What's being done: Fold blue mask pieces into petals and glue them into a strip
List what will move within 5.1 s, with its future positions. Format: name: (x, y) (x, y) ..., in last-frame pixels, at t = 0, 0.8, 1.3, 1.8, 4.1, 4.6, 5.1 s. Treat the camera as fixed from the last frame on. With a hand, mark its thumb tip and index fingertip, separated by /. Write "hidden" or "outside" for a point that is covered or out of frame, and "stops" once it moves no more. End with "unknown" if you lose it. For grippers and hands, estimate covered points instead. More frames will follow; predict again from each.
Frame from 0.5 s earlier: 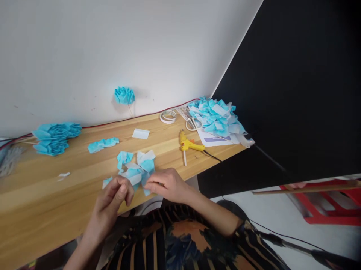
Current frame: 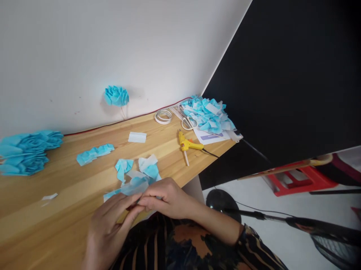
left hand: (141, 203)/(142, 197) (175, 221)/(175, 229) (158, 215)/(155, 207) (164, 212)/(162, 215) unknown
right hand: (139, 203)/(144, 211) (172, 189)/(172, 200) (166, 212)/(165, 213) (164, 212)/(166, 212) (182, 216)/(181, 223) (154, 142)/(152, 143) (145, 136)/(142, 136)

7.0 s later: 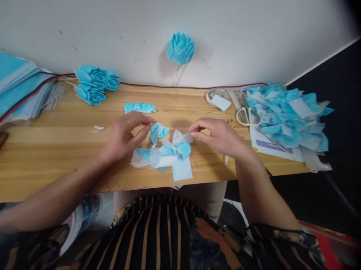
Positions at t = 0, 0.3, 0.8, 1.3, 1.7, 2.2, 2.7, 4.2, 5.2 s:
blue and white mask piece: hidden hidden (198, 138) (194, 133) (190, 129) (187, 127) (189, 117) (193, 121) (201, 116)
translucent white and blue mask piece: hidden hidden hidden hidden hidden hidden hidden (181, 123) (176, 127)
left hand: (151, 127)/(154, 127) (171, 150)/(178, 142) (182, 143)/(185, 133) (182, 130)/(190, 111) (179, 128)/(190, 108) (176, 120)/(182, 111) (177, 118)/(180, 118) (181, 123)/(179, 123) (175, 116)/(175, 119)
right hand: (191, 135)/(188, 135) (181, 156)/(176, 138) (201, 136)/(196, 125) (200, 128)/(193, 120) (187, 122)/(183, 111) (187, 119)/(185, 122) (194, 115)/(189, 105) (187, 122)/(187, 107) (206, 107)/(207, 99)

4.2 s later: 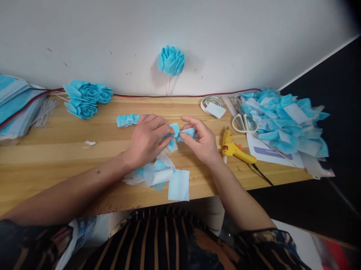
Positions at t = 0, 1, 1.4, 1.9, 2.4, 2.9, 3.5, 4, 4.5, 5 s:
blue and white mask piece: (186, 133) (196, 127) (192, 127) (167, 116) (168, 115) (165, 113) (167, 126) (175, 117) (164, 117) (161, 117)
translucent white and blue mask piece: (172, 139) (166, 144) (170, 135) stops
left hand: (174, 136)/(172, 136) (167, 129)/(167, 132) (174, 133)/(178, 124) (166, 119)/(159, 120) (164, 117)/(159, 114) (170, 119)/(172, 110) (165, 120)/(164, 107) (161, 110)/(170, 113) (163, 116)/(160, 123) (162, 111)/(156, 123)
right hand: (180, 134)/(180, 119) (199, 118)/(200, 109) (196, 117)/(196, 106) (181, 100)/(176, 90) (178, 116)/(180, 94) (173, 126)/(172, 101) (172, 119)/(172, 110) (184, 109)/(183, 119) (175, 114)/(175, 116) (166, 127)/(168, 103)

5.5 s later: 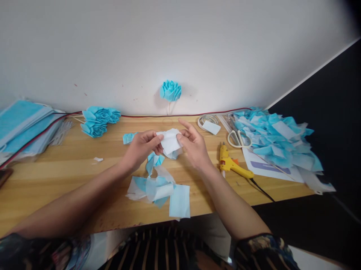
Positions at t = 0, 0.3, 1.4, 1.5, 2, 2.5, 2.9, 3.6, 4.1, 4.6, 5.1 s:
blue and white mask piece: (170, 140) (169, 142) (193, 144) stops
translucent white and blue mask piece: (173, 154) (173, 154) (173, 154) (172, 152) (169, 143) (164, 138) (167, 140) (159, 132) (173, 158) (183, 160) (183, 160)
small blue mask petal: hidden hidden hidden hidden (171, 143) (165, 139) (169, 138) (183, 127) (186, 124) (174, 133) (166, 140)
left hand: (166, 136)/(161, 146) (161, 129)/(165, 130) (162, 144)/(164, 145) (161, 147)/(165, 146) (160, 141)/(160, 143) (163, 138)/(160, 139) (164, 140)/(161, 141) (150, 129)/(149, 133) (175, 159)/(169, 164) (162, 137)/(159, 142) (163, 138)/(162, 140)
right hand: (177, 134)/(178, 119) (175, 136)/(176, 120) (198, 130)/(195, 118) (198, 129)/(194, 125) (181, 137)/(175, 136) (174, 139)/(174, 138) (177, 137)/(177, 141) (188, 129)/(188, 134) (191, 126)/(191, 131) (180, 135)/(180, 138) (176, 137)/(172, 136)

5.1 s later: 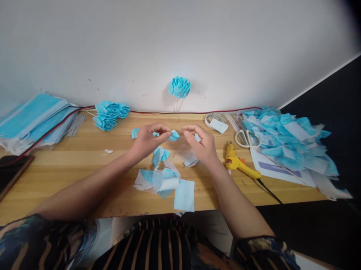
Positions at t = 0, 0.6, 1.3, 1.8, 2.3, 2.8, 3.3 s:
yellow glue gun: (237, 162) (237, 162) (237, 162) (237, 162) (237, 163) (237, 163) (278, 145)
small blue mask petal: (174, 136) (185, 126) (170, 139) (222, 149) (202, 164) (176, 159) (156, 164)
left hand: (172, 133)/(170, 136) (160, 120)/(160, 121) (168, 145)/(166, 142) (168, 147)/(164, 149) (200, 172)/(195, 173) (173, 166)/(165, 168) (152, 164)/(152, 168)
right hand: (184, 133)/(180, 132) (189, 128)/(190, 132) (176, 139)/(179, 142) (224, 153)/(216, 143) (212, 167)/(202, 154) (253, 171)/(242, 155) (255, 146)/(249, 144)

